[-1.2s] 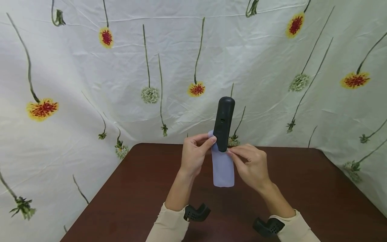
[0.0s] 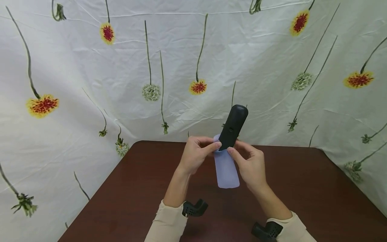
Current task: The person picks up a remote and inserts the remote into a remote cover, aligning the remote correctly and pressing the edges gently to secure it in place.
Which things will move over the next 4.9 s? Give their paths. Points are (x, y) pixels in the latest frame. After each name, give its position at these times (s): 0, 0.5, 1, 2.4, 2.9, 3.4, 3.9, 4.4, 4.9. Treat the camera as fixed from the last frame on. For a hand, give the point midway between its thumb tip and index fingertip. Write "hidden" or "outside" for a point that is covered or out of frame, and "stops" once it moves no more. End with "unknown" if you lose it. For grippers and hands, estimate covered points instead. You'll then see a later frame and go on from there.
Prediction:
black remote control: (232, 130) (236, 135) (232, 137) (232, 136) (223, 143) (225, 144) (223, 143) stops
translucent silicone remote cover: (226, 165) (222, 165) (220, 167) (223, 165) (219, 170) (221, 173) (226, 169) (225, 166) (221, 167)

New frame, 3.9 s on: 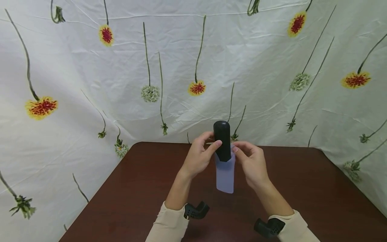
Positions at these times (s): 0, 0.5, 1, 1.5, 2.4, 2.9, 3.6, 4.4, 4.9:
black remote control: (223, 143) (221, 141) (221, 141) (222, 142) (220, 141) (228, 144) (228, 144) (228, 148) (230, 152)
translucent silicone remote cover: (225, 169) (224, 166) (220, 167) (221, 168) (221, 168) (225, 168) (226, 167) (228, 157) (230, 144)
left hand: (214, 138) (212, 137) (212, 137) (215, 139) (211, 136) (215, 141) (214, 145) (214, 148) (215, 150)
right hand: (224, 146) (226, 144) (222, 151) (222, 154) (222, 145) (222, 147) (222, 146) (222, 150) (226, 150)

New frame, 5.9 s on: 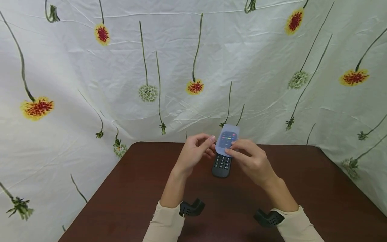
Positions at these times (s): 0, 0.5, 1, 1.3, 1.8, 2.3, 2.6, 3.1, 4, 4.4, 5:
black remote control: (224, 155) (223, 156) (224, 153) (223, 152) (223, 150) (223, 148) (223, 147) (223, 145) (223, 141) stops
translucent silicone remote cover: (227, 141) (227, 139) (226, 135) (226, 134) (224, 131) (225, 128) (226, 127) (226, 126) stops
right hand: (222, 152) (219, 153) (221, 150) (221, 150) (224, 148) (226, 140) (220, 146) (220, 145) (211, 155) (211, 153) (212, 152)

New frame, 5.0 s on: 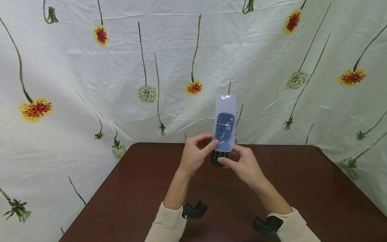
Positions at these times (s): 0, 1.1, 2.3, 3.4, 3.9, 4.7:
black remote control: (223, 140) (223, 139) (229, 144) (239, 142) stops
translucent silicone remote cover: (225, 124) (225, 123) (233, 131) (245, 129) stops
left hand: (210, 139) (211, 140) (217, 146) (224, 163) stops
right hand: (211, 152) (211, 151) (229, 138) (236, 133) stops

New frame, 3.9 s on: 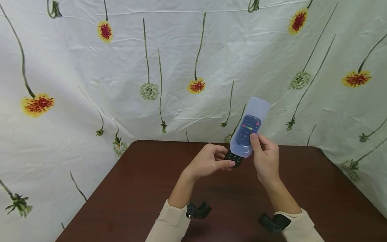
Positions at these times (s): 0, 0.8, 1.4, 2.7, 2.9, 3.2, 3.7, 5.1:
black remote control: (242, 141) (242, 141) (242, 140) (241, 139) (241, 138) (241, 138) (241, 138) (237, 134)
translucent silicone remote cover: (250, 127) (248, 127) (249, 127) (248, 128) (247, 128) (248, 128) (247, 128) (242, 123)
left hand: (226, 162) (226, 162) (227, 161) (226, 159) (226, 158) (226, 158) (226, 157) (224, 154)
right hand: (242, 134) (239, 134) (239, 134) (236, 135) (236, 135) (235, 135) (236, 135) (229, 137)

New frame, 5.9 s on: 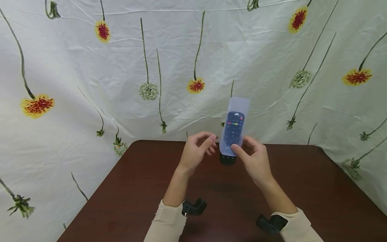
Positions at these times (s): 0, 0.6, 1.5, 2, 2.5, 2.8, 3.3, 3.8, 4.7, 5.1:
black remote control: (232, 138) (219, 148) (214, 147) (215, 146) (217, 145) (218, 144) (221, 142) stops
translucent silicone remote cover: (234, 127) (219, 137) (215, 135) (215, 134) (218, 135) (218, 135) (221, 133) stops
left hand: (209, 139) (206, 135) (202, 132) (202, 132) (205, 134) (206, 135) (210, 137) stops
right hand: (224, 141) (213, 149) (208, 156) (206, 161) (206, 161) (207, 161) (208, 158) stops

